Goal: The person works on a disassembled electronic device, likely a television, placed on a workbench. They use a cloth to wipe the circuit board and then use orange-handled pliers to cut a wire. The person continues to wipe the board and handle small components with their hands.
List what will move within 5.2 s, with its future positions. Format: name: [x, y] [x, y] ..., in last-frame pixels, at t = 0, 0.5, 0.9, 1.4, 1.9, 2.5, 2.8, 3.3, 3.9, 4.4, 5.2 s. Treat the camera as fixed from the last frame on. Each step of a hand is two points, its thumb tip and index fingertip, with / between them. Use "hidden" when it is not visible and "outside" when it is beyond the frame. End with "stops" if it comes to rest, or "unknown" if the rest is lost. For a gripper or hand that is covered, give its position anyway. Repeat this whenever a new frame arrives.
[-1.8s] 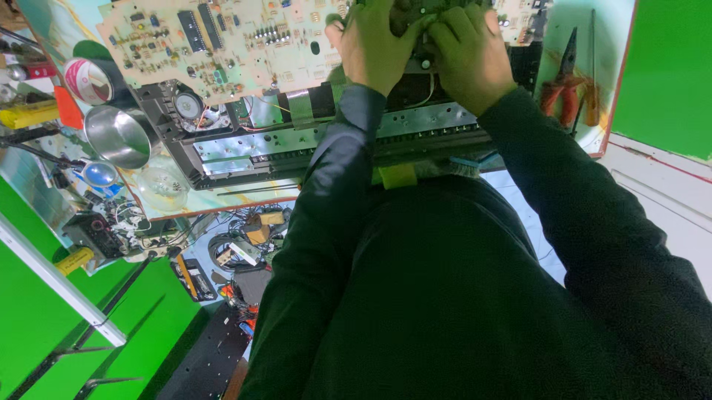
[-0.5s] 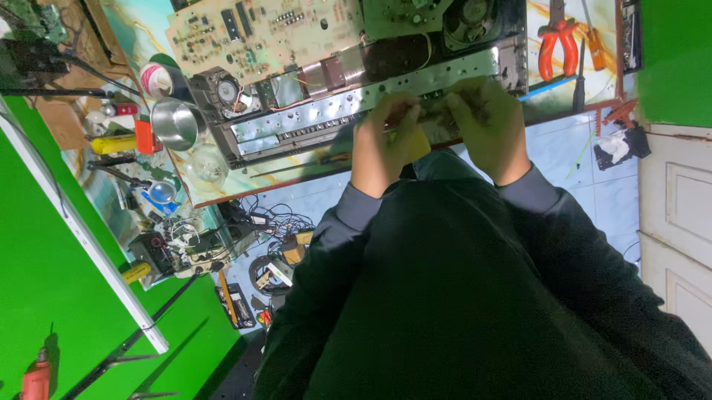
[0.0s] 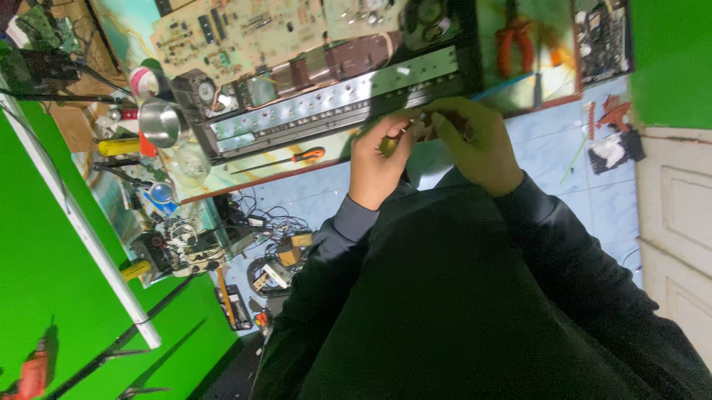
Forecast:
orange-handled pliers: [514, 36] [514, 36] [507, 43] [514, 38] [428, 48] [414, 48] [414, 48] [415, 50] [415, 50] [418, 53] [423, 53]
small grey wiping scrap: [423, 118] [534, 88] hidden hidden hidden hidden hidden hidden hidden hidden hidden
left hand: [411, 130]/[414, 110] [525, 89]/[523, 87] [508, 76]/[488, 77] [517, 75]/[493, 59] [430, 83]/[419, 73] [408, 72]/[410, 67] [406, 70]/[412, 67] [407, 70]/[415, 67] [407, 69]/[416, 66] [412, 69]/[421, 70] [422, 61]/[421, 76]
right hand: [437, 119]/[429, 111] [556, 83]/[543, 83] [518, 62]/[525, 47] [528, 52]/[538, 39] [447, 57]/[446, 37] [423, 41]/[429, 31] [423, 41]/[431, 32] [423, 44]/[429, 32] [424, 46]/[429, 32] [426, 50]/[431, 38] [418, 76]/[437, 31]

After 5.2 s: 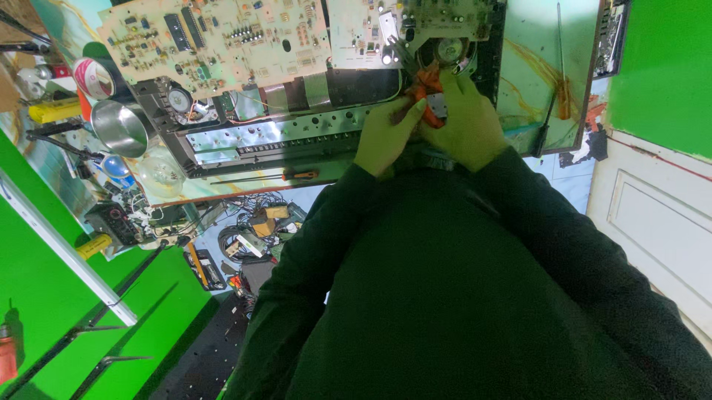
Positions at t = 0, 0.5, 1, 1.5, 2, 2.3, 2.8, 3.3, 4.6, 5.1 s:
orange-handled pliers: [422, 84] [431, 81] [439, 67] [453, 108] [440, 112] [431, 117] stops
left hand: [422, 104]/[418, 113] [377, 92]/[376, 56] [357, 72]/[384, 23] [385, 100]/[384, 86] [378, 110]/[379, 94] [350, 84]/[359, 41] [343, 72]/[365, 33] [339, 73]/[363, 28] [341, 71]/[357, 25] [337, 72]/[356, 25]
right hand: [417, 125]/[443, 75] [434, 121]/[452, 71] [454, 96]/[456, 44] [456, 130]/[465, 91] [422, 115]/[427, 90] [391, 50]/[392, 34] [382, 53]/[386, 32] [386, 47]/[382, 26] [386, 44]/[389, 24] [412, 52]/[418, 52]

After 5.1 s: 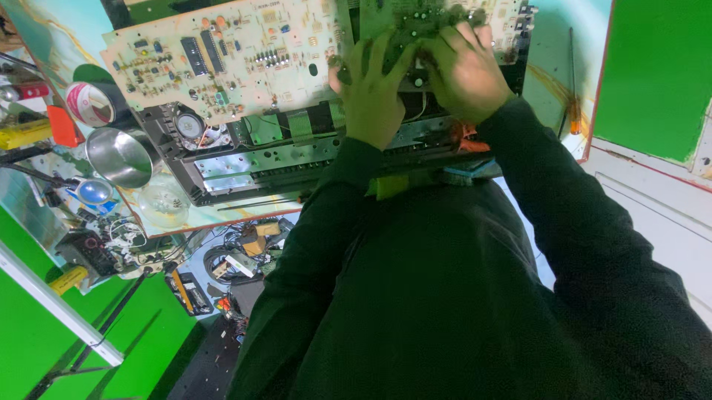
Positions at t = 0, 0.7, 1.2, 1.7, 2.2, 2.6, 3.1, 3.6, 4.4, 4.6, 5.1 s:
right hand: [446, 74]/[452, 74] [445, 71]/[441, 53] [445, 71]/[442, 57] [444, 65]/[433, 42] [437, 70]/[435, 54] [449, 70]/[450, 65] [444, 75]/[440, 52] [437, 75]/[427, 52] [456, 69]/[459, 80] [445, 75]/[452, 71] [451, 70]/[442, 52]

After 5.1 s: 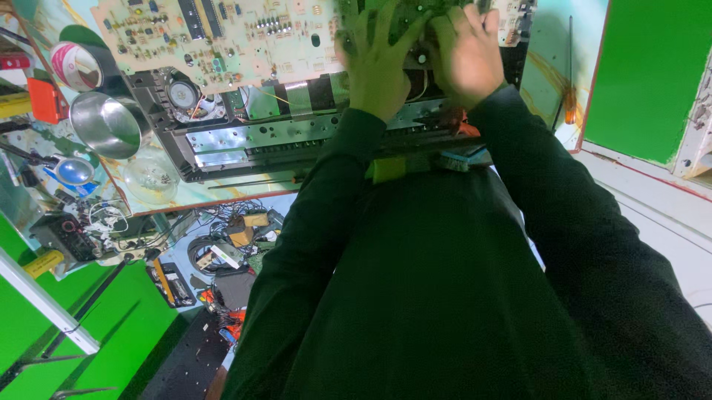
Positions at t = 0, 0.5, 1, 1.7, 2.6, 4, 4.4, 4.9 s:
left hand: [391, 70]/[419, 20] [394, 71]/[419, 20] [391, 68]/[416, 18] [393, 65]/[423, 16] [410, 62]/[422, 14] [392, 65]/[417, 13] stops

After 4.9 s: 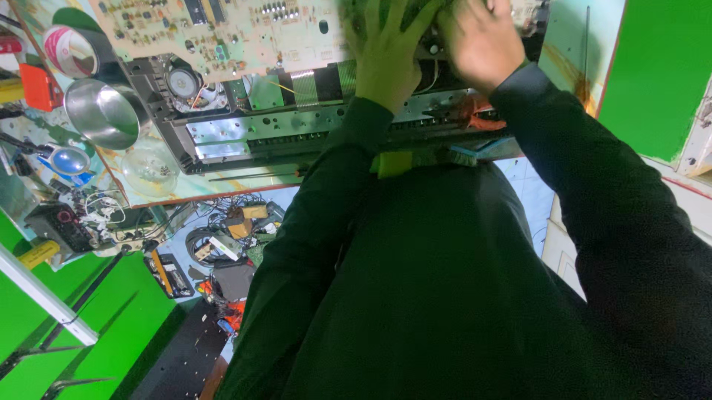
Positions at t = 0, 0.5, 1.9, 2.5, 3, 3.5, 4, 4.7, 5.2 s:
left hand: [401, 54]/[432, 0] [401, 50]/[433, 0] [409, 51]/[434, 5] [409, 51]/[434, 3] [418, 50]/[423, 22] [426, 45]/[427, 33] [435, 24]/[426, 5] [436, 6]/outside [440, 6]/outside

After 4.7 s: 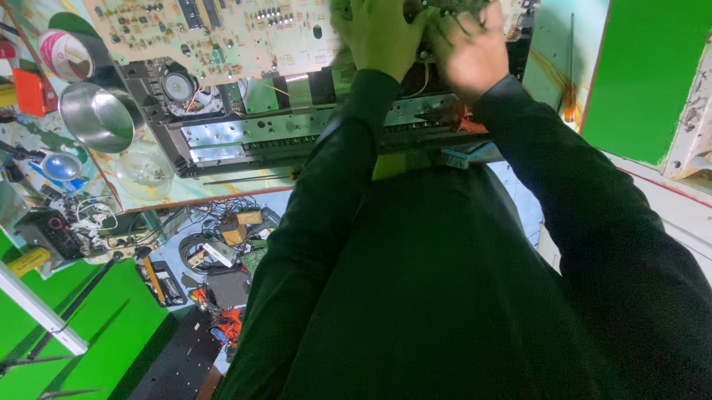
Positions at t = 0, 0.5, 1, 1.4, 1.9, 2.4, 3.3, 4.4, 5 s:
right hand: [448, 49]/[441, 33] [454, 49]/[455, 37] [449, 44]/[444, 25] [444, 44]/[446, 27] [442, 39]/[444, 22] [453, 43]/[459, 40] [447, 45]/[449, 19] [453, 27]/[456, 8] [454, 33]/[457, 5]

